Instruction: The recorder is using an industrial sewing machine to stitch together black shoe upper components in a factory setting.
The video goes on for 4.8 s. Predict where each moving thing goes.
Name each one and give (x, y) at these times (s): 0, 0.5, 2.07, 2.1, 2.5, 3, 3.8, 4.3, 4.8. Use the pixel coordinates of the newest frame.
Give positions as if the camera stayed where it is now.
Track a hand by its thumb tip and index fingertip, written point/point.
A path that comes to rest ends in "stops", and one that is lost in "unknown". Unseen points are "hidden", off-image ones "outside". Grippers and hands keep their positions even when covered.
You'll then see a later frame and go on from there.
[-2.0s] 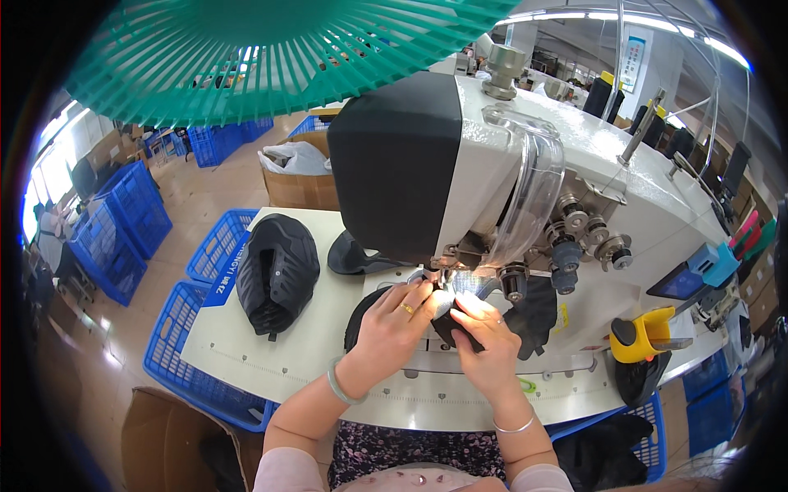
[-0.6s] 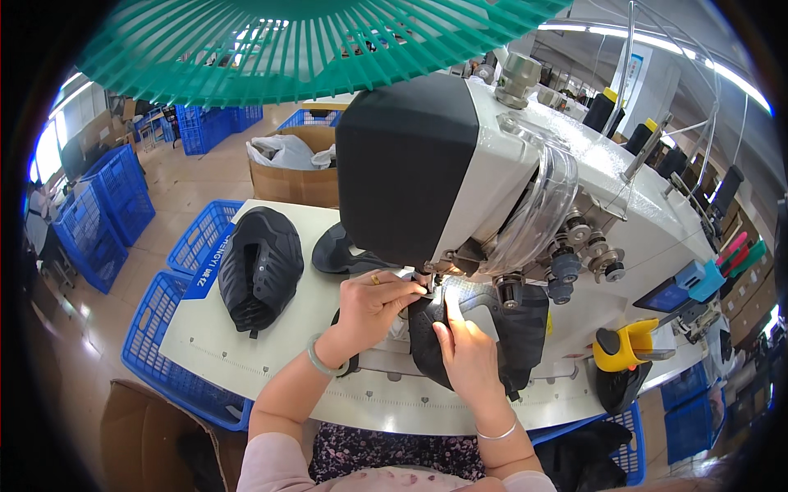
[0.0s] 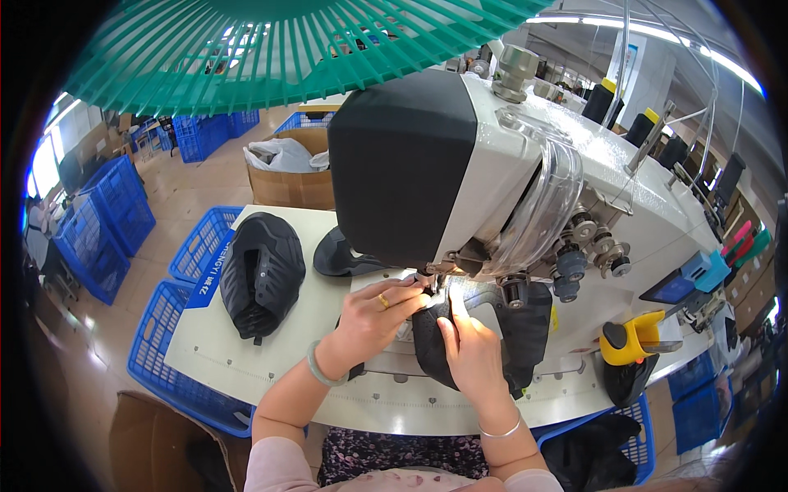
black shoe upper: (480, 330) (470, 328) (458, 307) (458, 307) (446, 300) (446, 293) (431, 281) (366, 312) (411, 403)
left hand: (405, 307)/(419, 298) (410, 300)/(420, 293) (422, 310)/(426, 300) (423, 311)/(427, 299) (414, 330)/(430, 304) (421, 336)/(432, 300) (410, 264)/(413, 244) (341, 288)/(326, 274) (422, 345)/(410, 371)
right hand: (441, 324)/(451, 299) (448, 309)/(457, 284) (453, 281)/(456, 279) (452, 281)/(454, 277) (465, 315)/(455, 296) (465, 306)/(454, 288) (471, 297)/(472, 274) (421, 323)/(418, 289) (443, 356)/(422, 356)

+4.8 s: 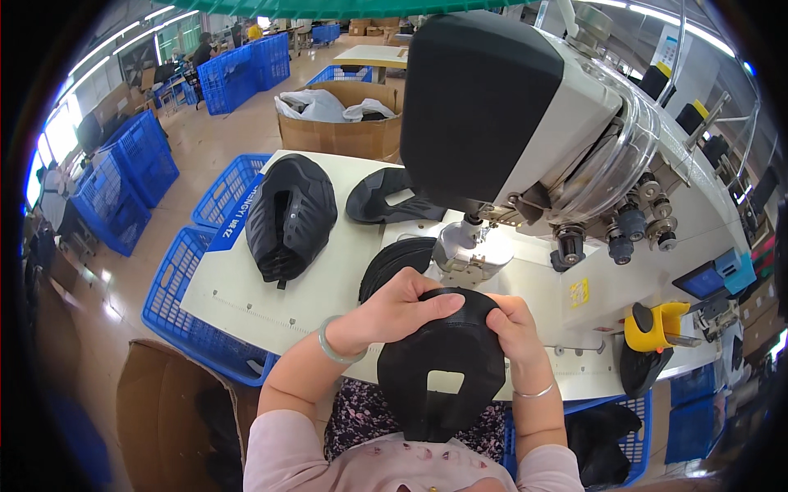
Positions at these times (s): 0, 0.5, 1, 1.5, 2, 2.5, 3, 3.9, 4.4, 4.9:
black shoe upper: (441, 359) (434, 360) (433, 363) (431, 365) (430, 368) (429, 365) (430, 366) (426, 368) (431, 370) (438, 364)
left hand: (461, 297)/(444, 324) (455, 303)/(463, 312) (441, 309)/(458, 313) (448, 323)/(452, 326) (441, 319)/(450, 323) (414, 302)/(438, 309) (435, 308)/(443, 317) (436, 316)/(439, 317) (434, 318)/(442, 321) (438, 312)/(448, 320)
right hand: (479, 312)/(456, 310) (476, 295)/(471, 324) (471, 303)/(460, 325) (465, 307)/(466, 333) (458, 311)/(461, 336) (459, 305)/(448, 322) (459, 300)/(445, 318) (440, 322)/(446, 311) (455, 312)/(441, 321) (456, 310)/(440, 323)

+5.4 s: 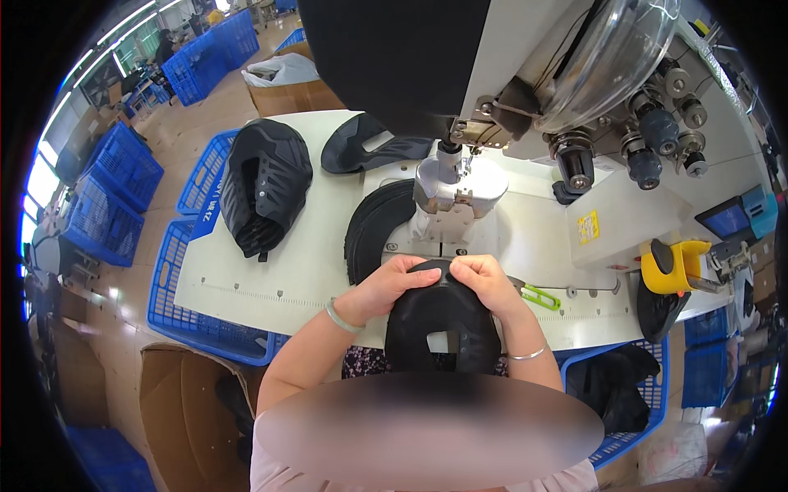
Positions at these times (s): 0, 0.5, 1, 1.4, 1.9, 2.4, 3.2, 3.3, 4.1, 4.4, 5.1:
left hand: (434, 268)/(447, 275) (438, 308)/(447, 288) (432, 273)/(445, 282) (435, 284)/(444, 285) (432, 263)/(444, 278) (432, 263)/(443, 278) (424, 265)/(417, 258) (422, 270)/(416, 265) (427, 271)/(429, 261) (424, 272)/(426, 262) (421, 269)/(415, 259)
right hand: (448, 262)/(441, 278) (436, 266)/(438, 279) (440, 265)/(440, 280) (440, 265)/(443, 283) (449, 266)/(450, 283) (448, 263)/(441, 277) (452, 269)/(456, 258) (455, 272)/(454, 259) (450, 278)/(452, 270) (445, 278)/(450, 270) (532, 271)/(533, 266)

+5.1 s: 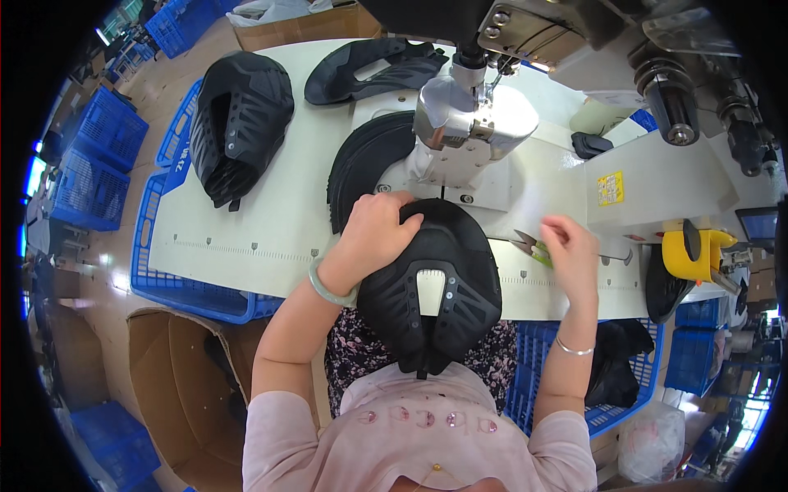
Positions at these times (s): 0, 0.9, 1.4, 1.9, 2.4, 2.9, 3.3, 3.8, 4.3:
black shoe upper: (430, 283) (519, 392) stops
small metal bobbin: hidden (603, 246) (663, 219) (765, 160) (765, 160) (765, 160) (765, 160) (748, 150) (765, 159)
black sewing thread: hidden hidden (752, 154) (723, 155) (727, 137) (702, 137) (697, 139) (688, 137) (664, 149)
left hand: (418, 217)/(411, 204) (647, 281)/(697, 284) (741, 148)/(749, 165) (645, 196)/(644, 191) (681, 217)/(667, 213) (650, 140)/(595, 173) (662, 135)/(599, 171) (636, 140)/(577, 180) (601, 172)/(535, 224)
right hand: (544, 228)/(546, 222) (584, 240)/(596, 234) (710, 163)/(733, 160) (740, 162)/(726, 152) (706, 165)/(712, 178) (737, 167)/(741, 181) (739, 181)/(732, 171) (724, 179)/(731, 176) (656, 193)/(686, 171)

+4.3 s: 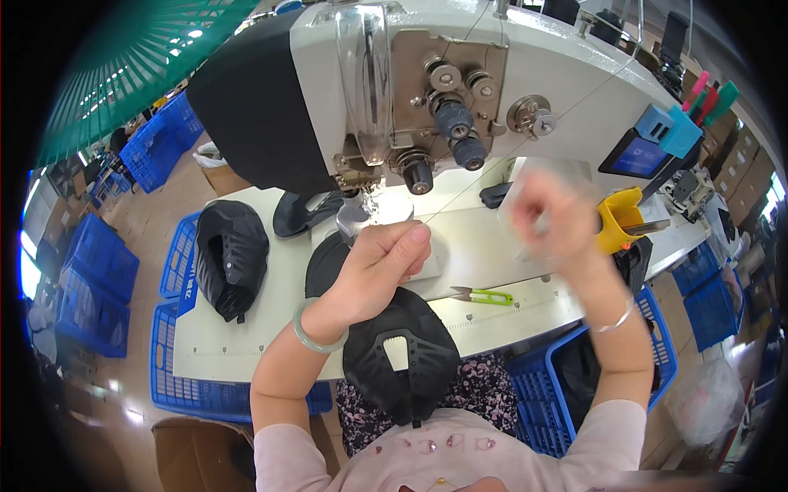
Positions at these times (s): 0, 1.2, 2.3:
green thread snips: (484, 296) (515, 245) hidden
black sewing thread: (474, 182) (563, 111) (563, 105)
left hand: (424, 225)/(410, 271) (412, 202)/(427, 251) (585, 196)/(599, 200)
right hand: (512, 208)/(512, 181) (474, 252)/(481, 230) (650, 155)/(658, 153)

